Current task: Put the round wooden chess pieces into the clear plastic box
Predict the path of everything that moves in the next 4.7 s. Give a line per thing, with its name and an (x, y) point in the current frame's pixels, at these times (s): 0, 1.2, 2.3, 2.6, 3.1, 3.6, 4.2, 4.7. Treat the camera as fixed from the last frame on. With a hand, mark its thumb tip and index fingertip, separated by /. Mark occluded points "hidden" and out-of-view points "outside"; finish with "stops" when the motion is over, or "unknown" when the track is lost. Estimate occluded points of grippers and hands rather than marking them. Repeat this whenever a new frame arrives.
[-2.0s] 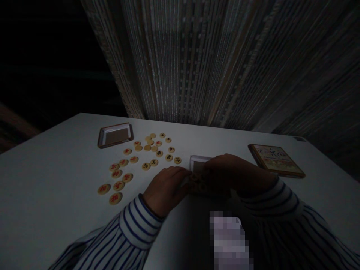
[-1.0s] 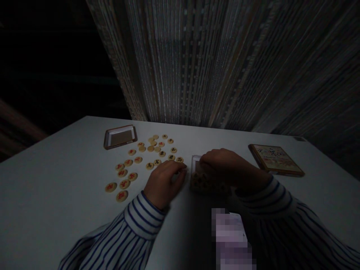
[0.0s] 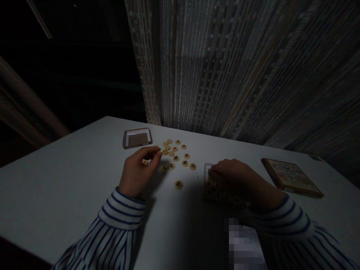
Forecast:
round wooden chess piece with black character: (164, 169) (165, 170) (165, 166) (167, 164) (173, 167) (178, 170) (181, 169) (184, 170)
left hand: (160, 154)/(160, 151) (163, 173)/(166, 162) (165, 169)/(165, 157) (167, 168)/(167, 155) (172, 171)/(172, 159) (177, 174)/(177, 162) (182, 174)/(181, 165) (183, 176)/(184, 167)
right hand: (215, 173)/(213, 175) (182, 172)/(182, 172) (184, 175)/(182, 174) (185, 175)/(183, 175) (181, 166)/(178, 171) (179, 168)/(179, 170) (181, 167)/(180, 168) (186, 170)/(183, 169)

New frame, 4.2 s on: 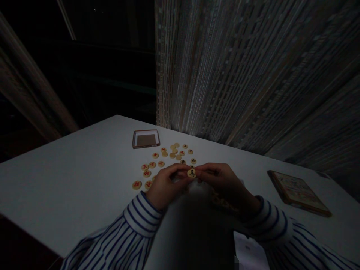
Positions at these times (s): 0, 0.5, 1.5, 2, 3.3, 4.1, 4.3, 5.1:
round wooden chess piece with black character: (192, 173) (195, 175) (211, 181) (224, 177) (226, 184) (224, 185) (225, 185) (231, 184)
left hand: (193, 179)/(192, 170) (195, 181)/(194, 172) (211, 182)/(210, 175) (227, 176)/(225, 170) (227, 184)/(223, 180) (226, 184)/(222, 180) (225, 185)/(221, 181) (219, 183)/(216, 179)
right hand: (194, 172)/(191, 173) (199, 176)/(195, 174) (217, 183)/(212, 180) (230, 176)/(224, 174) (230, 193)/(224, 184) (224, 193)/(220, 186) (225, 193)/(221, 188) (233, 192)/(227, 182)

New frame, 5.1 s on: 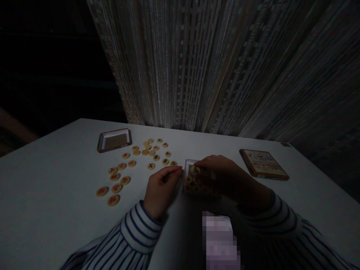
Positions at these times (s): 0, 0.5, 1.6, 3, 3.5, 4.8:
left hand: (183, 172)/(182, 169) (181, 177)/(184, 171) (183, 183)/(188, 177) (183, 186)/(190, 178) stops
right hand: (198, 177)/(193, 169) (203, 176)/(198, 171) (207, 181)/(205, 179) (207, 181)/(208, 183) (209, 182)/(207, 184) (210, 183)/(207, 185)

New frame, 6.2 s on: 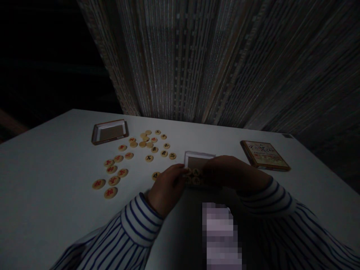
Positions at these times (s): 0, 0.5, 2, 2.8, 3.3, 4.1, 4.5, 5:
right hand: (211, 175)/(208, 178) (210, 175)/(207, 177) (207, 176)/(207, 175) (215, 157)/(214, 156) (216, 159)/(217, 162) (217, 159)/(216, 162) (216, 154)/(214, 155) (213, 148)/(211, 148)

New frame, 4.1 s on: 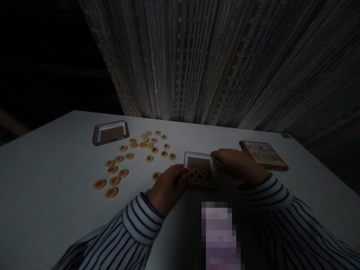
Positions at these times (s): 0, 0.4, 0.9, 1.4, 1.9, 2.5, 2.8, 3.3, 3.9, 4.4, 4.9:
left hand: (186, 179)/(189, 171) (183, 174)/(186, 169) (182, 174)/(186, 173) (187, 175)/(189, 177) (187, 176)/(189, 178) (186, 174)/(185, 181) (186, 177)/(189, 177) (186, 177)/(187, 165) (140, 150)/(137, 144) (139, 163)/(141, 161) (175, 171)/(179, 167)
right hand: (216, 159)/(215, 162) (215, 154)/(213, 155) (212, 148)/(210, 149) (206, 149)/(209, 153) (207, 149)/(206, 150) (208, 147)/(208, 147) (209, 146)/(206, 142) (209, 146)/(206, 140) (208, 146)/(206, 138) (207, 148)/(203, 141) (207, 151)/(203, 144)

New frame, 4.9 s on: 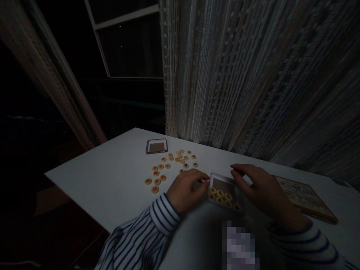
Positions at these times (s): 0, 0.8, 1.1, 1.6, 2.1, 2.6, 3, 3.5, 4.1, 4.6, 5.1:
round wooden chess piece with black character: (193, 157) (193, 157) (193, 157) (193, 157) (194, 157) (193, 155) (191, 149) (190, 146) (190, 148) (194, 152) (201, 159)
left hand: (207, 183)/(210, 181) (186, 141)/(187, 141) (182, 147)/(184, 146) (179, 152)/(182, 151) (179, 152)/(183, 150) (179, 148)/(181, 146) (181, 145)/(182, 146) (186, 144)/(185, 151) (188, 146)/(189, 153) (192, 150)/(192, 156) (199, 157)/(197, 164)
right hand: (234, 174)/(230, 168) (220, 161)/(218, 158) (206, 155)/(205, 153) (193, 157)/(195, 156) (192, 158)/(194, 157) (192, 157)/(192, 153) (189, 152)/(189, 147) (188, 150)/(188, 146) (188, 152)/(188, 146) (192, 156)/(192, 150) (199, 164)/(198, 157)

